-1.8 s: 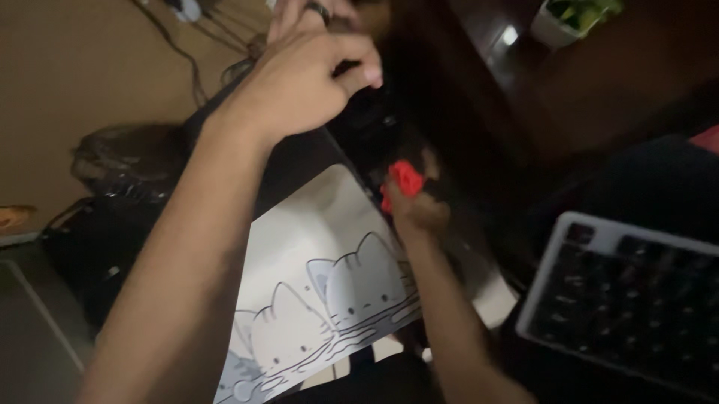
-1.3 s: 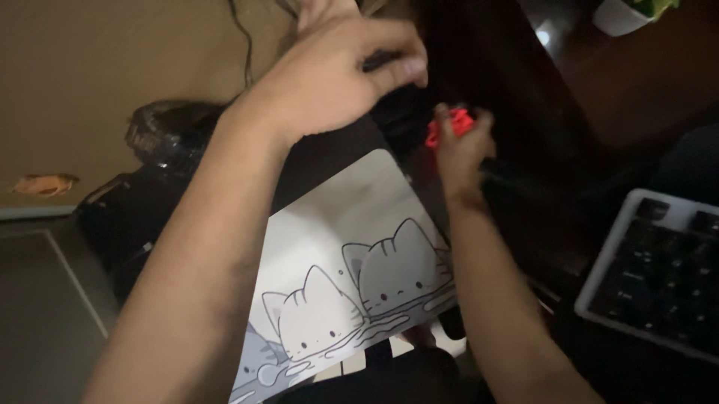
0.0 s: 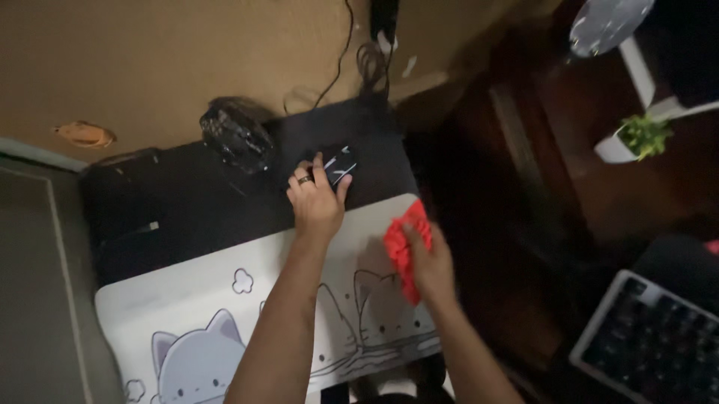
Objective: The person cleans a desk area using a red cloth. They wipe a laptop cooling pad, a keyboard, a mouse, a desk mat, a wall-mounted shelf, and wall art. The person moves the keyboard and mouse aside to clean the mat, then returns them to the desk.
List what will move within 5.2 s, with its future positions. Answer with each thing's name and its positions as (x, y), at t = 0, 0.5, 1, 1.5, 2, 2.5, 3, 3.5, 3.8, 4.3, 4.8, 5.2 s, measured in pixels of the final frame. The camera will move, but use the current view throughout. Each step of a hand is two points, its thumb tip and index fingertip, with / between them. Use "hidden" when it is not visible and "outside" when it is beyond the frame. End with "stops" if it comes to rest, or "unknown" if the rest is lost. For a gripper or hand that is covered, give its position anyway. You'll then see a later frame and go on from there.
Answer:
red cloth: (406, 245) (372, 251) (396, 264) (345, 294) (416, 268) (283, 118) outside outside outside outside outside outside
black computer mouse: (338, 166) (324, 181) stops
left hand: (351, 179)/(318, 154) (330, 231)/(308, 204) (344, 334)/(313, 301) (352, 361)/(304, 325) (329, 358)/(319, 346) (85, 270)/(37, 244) outside outside outside outside outside outside
right hand: (409, 226)/(410, 221) (354, 289)/(365, 247) (398, 297)/(395, 278) (352, 329)/(338, 300) (438, 282)/(438, 259) (316, 118)/(311, 67) outside outside outside outside unknown

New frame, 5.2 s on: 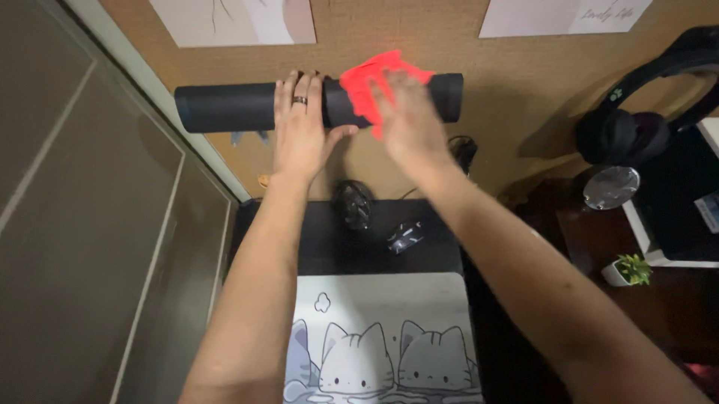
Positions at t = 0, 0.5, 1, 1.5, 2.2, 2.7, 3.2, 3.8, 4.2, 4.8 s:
red cloth: (376, 85) (400, 82) (500, 133) (490, 193) (364, 95) (243, 97) (466, 105) (445, 300) (412, 292) (460, 72)
left hand: (352, 131)/(317, 76) (351, 136)/(323, 77) (353, 133)/(328, 72) (330, 153)/(298, 91) (214, 107)/(203, 90) (220, 116)/(207, 88) (195, 132)/(163, 119) (377, 332)/(367, 308) (400, 288)/(398, 275) (354, 93)/(320, 24)
right hand: (379, 109)/(377, 75) (401, 116)/(394, 77) (519, 123)/(515, 100) (509, 185)/(509, 154) (356, 106)/(351, 71) (259, 120)/(224, 77) (471, 109)/(480, 68) (447, 284)/(442, 268) (421, 294)/(412, 262) (470, 46)/(470, 11)

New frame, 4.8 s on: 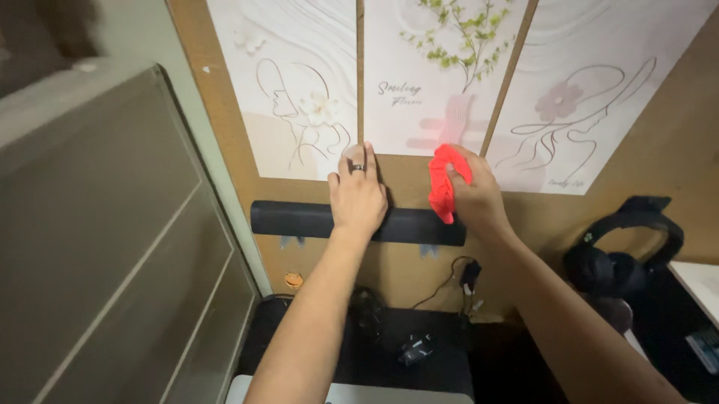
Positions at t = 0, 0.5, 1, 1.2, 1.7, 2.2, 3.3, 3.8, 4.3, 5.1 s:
red cloth: (446, 180) (447, 189) (439, 195) (442, 196) (448, 202) (455, 174) (445, 170) outside (377, 124) (345, 65)
left hand: (379, 184)/(365, 143) (380, 175)/(374, 140) (388, 181)/(373, 135) (382, 177)/(369, 133) (391, 185)/(367, 136) (383, 184)/(360, 134) (386, 189)/(358, 138) (379, 190)/(363, 141) (374, 204)/(359, 160) (347, 195)/(333, 153)
right hand: (452, 167)/(452, 149) (451, 173)/(449, 157) (444, 181)/(443, 165) (446, 182)/(443, 166) (450, 188)/(446, 173) (463, 183)/(461, 150) (455, 174)/(456, 136) outside/(443, 2) (391, 169)/(367, 144) (351, 117)/(333, 90)

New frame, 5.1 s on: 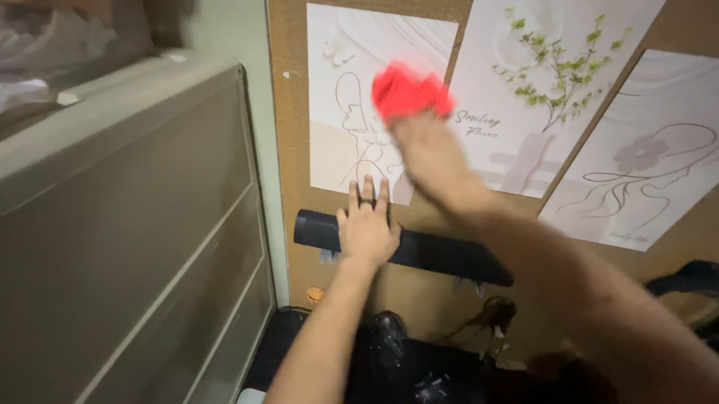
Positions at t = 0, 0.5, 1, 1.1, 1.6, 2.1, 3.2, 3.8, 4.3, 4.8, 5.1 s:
red cloth: (409, 94) (499, 96) (489, 107) (488, 106) (479, 119) (480, 132) (482, 138) (489, 149) (485, 151) (487, 157) (486, 164)
left hand: (392, 223)/(382, 178) (418, 108)/(426, 49) (413, 111)/(433, 59) (410, 109)/(434, 60) (406, 103)/(432, 49) (412, 115)/(425, 50) (414, 113)/(424, 43) (414, 112)/(423, 41) (425, 115)/(431, 41) (411, 119)/(421, 45) (394, 122)/(387, 54)
right hand: (408, 146)/(393, 118) (479, 144)/(476, 95) (474, 151)/(470, 104) (468, 153)/(468, 103) (465, 164)/(459, 118) (467, 179)/(457, 133) (464, 180)/(459, 139) (475, 190)/(467, 148) (473, 193)/(462, 152) (472, 201)/(464, 159) (472, 204)/(462, 166)

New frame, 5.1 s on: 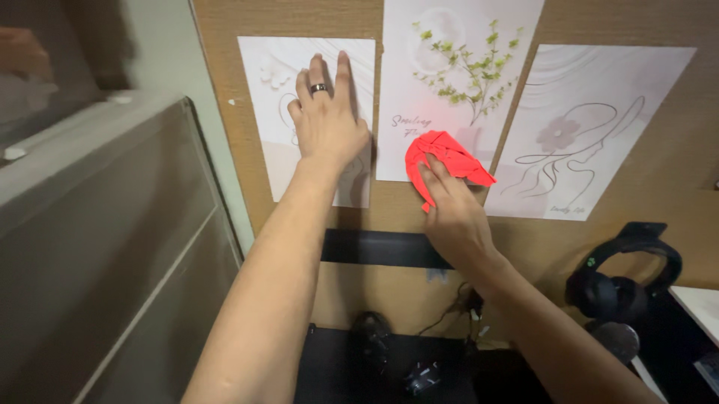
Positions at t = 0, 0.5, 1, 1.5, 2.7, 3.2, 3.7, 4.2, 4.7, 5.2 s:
red cloth: (445, 162) (360, 57) (345, 140) (374, 92) (469, 302) outside outside outside outside outside
left hand: (353, 123)/(338, 54) (297, 174)/(290, 119) (309, 117)/(280, 59) (304, 104)/(281, 49) (329, 362)/(321, 318) outside outside outside outside outside
right hand: (435, 203)/(422, 165) (351, 115)/(332, 66) (355, 183)/(339, 158) (368, 139)/(360, 113) (469, 344)/(458, 295) outside outside outside outside outside

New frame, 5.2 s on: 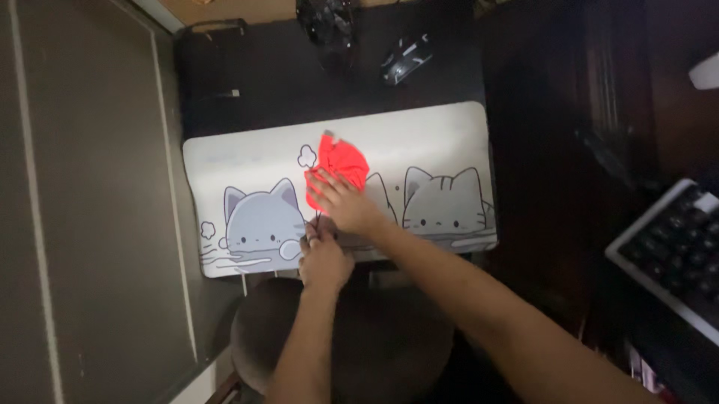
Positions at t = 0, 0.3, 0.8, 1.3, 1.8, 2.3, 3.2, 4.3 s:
red cloth: (339, 171) (426, 121) (381, 152) (347, 153) (372, 116) (379, 115) (384, 117) (386, 123)
small black desk fan: (327, 27) (327, 27) (327, 27) (327, 27) (327, 27) (327, 27) (203, 3) (177, 41)
black USB cable: (222, 94) (222, 94) (222, 94) (222, 94) (205, 72) (164, 17) hidden hidden
left hand: (346, 251)/(320, 219) (351, 247)/(301, 221) (288, 259)/(266, 246) (274, 252)/(264, 236) (195, 81)/(189, 55) (272, 21)/outside (235, 23)/outside (198, 57)/(138, 9)
right hand: (327, 209)/(308, 187) (422, 157)/(419, 131) (327, 191)/(323, 175) (339, 194)/(330, 187) (369, 156)/(348, 124) (375, 156)/(354, 127) (381, 155)/(358, 126) (386, 165)/(361, 134)

